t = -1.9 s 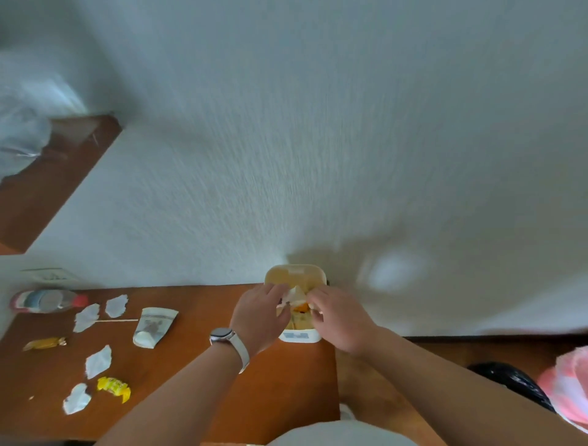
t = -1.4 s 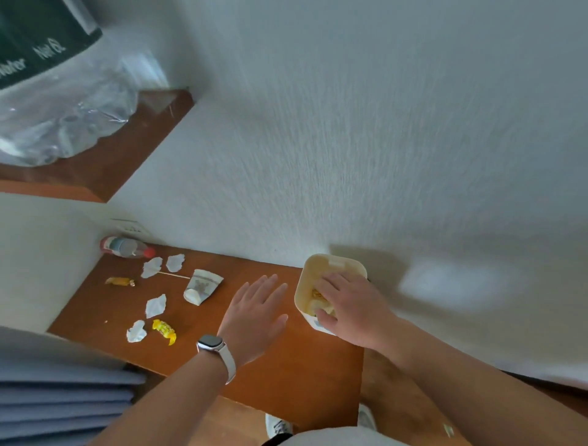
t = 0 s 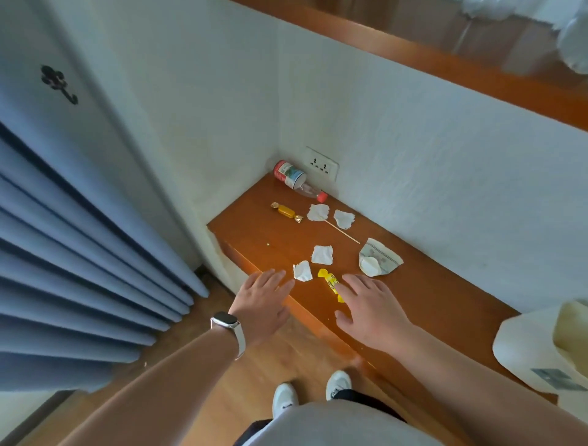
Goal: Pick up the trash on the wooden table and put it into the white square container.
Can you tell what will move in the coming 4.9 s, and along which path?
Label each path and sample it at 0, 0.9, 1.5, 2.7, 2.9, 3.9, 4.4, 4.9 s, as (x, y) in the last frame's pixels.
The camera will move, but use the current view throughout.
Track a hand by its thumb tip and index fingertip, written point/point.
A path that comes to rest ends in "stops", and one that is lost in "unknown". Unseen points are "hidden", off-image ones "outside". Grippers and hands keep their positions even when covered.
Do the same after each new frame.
crumpled white tissue piece: (302, 271) (302, 271) hidden (432, 288) (470, 303) hidden hidden hidden
bright yellow wrapped candy: (332, 283) (332, 283) (334, 285) (460, 329) (495, 344) (546, 338) (555, 359) (555, 359)
left hand: (290, 303)/(293, 275) (310, 278)/(310, 264) (303, 274)/(306, 277) (425, 289)/(428, 294) (460, 304)/(464, 309) (578, 345)/outside (493, 304)/(501, 283) (367, 266)/(373, 248)
right hand: (333, 308)/(334, 282) (329, 287)/(335, 272) (340, 289)/(342, 283) (461, 331)/(471, 328) (503, 354)/(514, 352) outside (537, 313)/(537, 302) (421, 281)/(426, 263)

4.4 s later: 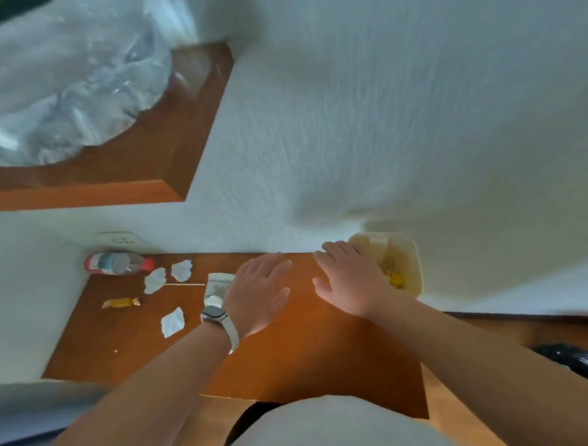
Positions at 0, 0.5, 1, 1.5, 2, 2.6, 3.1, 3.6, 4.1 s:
crumpled white tissue piece: (173, 322) (173, 322) (173, 322) (173, 331) (205, 301) (305, 257) (346, 256) (352, 253) (367, 252)
flattened patterned paper cup: (218, 289) (218, 289) (218, 289) (222, 299) (244, 277) (345, 256) (371, 259) (360, 277) (374, 275)
left hand: (287, 290)/(288, 264) (187, 322)/(188, 298) (166, 339)/(173, 317) (162, 344)/(170, 335) (193, 310)/(200, 307) (294, 262)/(302, 259) (339, 262)/(347, 258) (348, 259)/(353, 257) (362, 257)/(368, 255)
right hand: (315, 276)/(321, 260) (228, 309)/(231, 284) (205, 318)/(205, 296) (211, 323)/(214, 312) (231, 302)/(234, 287) (329, 274)/(337, 255) (367, 275)/(366, 276) (364, 275)/(366, 281) (394, 266)/(387, 254)

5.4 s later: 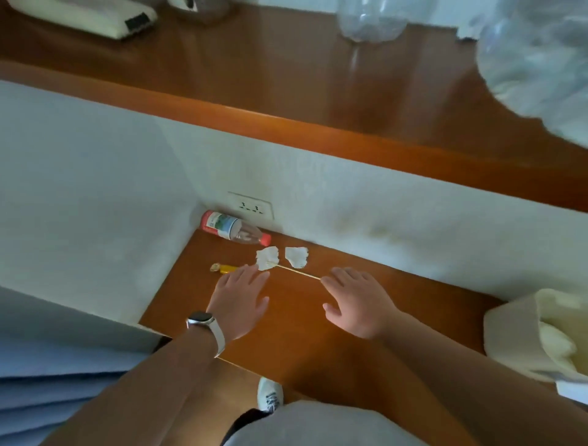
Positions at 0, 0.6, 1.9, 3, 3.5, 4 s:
gold-orange wrapped candy: (226, 269) (226, 269) (268, 276) outside (581, 365) hidden
thin wooden stick: (299, 272) (299, 272) (328, 276) outside hidden hidden
left hand: (269, 296)/(267, 273) (230, 284)/(234, 263) (267, 279)/(268, 272) outside (579, 348)/(586, 334) (507, 320)/(507, 289)
right hand: (322, 303)/(322, 280) (280, 278)/(282, 259) (334, 295)/(338, 296) outside outside (544, 323)/(533, 301)

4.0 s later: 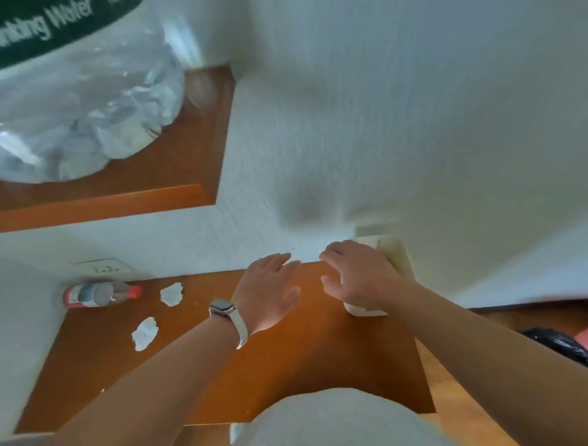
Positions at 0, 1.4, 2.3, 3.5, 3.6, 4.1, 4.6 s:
crumpled white tissue piece: (144, 333) (139, 360) (179, 307) (356, 272) (352, 273) hidden hidden
crumpled white tissue piece: (171, 294) (166, 300) (213, 292) (388, 272) (376, 271) hidden hidden
left hand: (300, 284)/(300, 257) (120, 361)/(130, 353) (163, 312)/(164, 317) (356, 283)/(356, 268) (349, 282)/(348, 264) (213, 300)/(216, 273) (85, 332)/(89, 309)
right hand: (322, 274)/(322, 258) (165, 313)/(165, 302) (214, 295)/(212, 298) (391, 276)/(389, 270) (382, 277)/(383, 271) (243, 287)/(244, 260) (125, 319)/(138, 294)

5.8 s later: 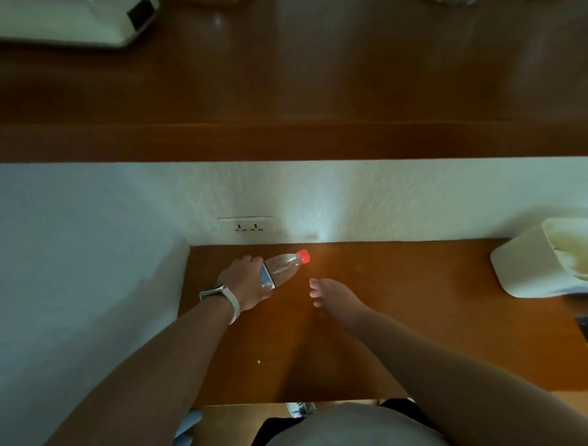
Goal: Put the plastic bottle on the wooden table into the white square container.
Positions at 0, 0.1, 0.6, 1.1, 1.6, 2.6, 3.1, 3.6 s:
clear plastic bottle with red cap: (272, 272) (285, 269) (358, 269) (502, 257) outside outside (582, 227) (580, 226)
left hand: (272, 288)/(264, 268) (287, 286)/(276, 269) (380, 275)/(364, 256) (554, 267)/(516, 240) outside outside outside outside
right hand: (313, 282)/(309, 288) (322, 284)/(318, 293) (388, 289)/(373, 302) (513, 278)/(482, 291) outside outside outside outside

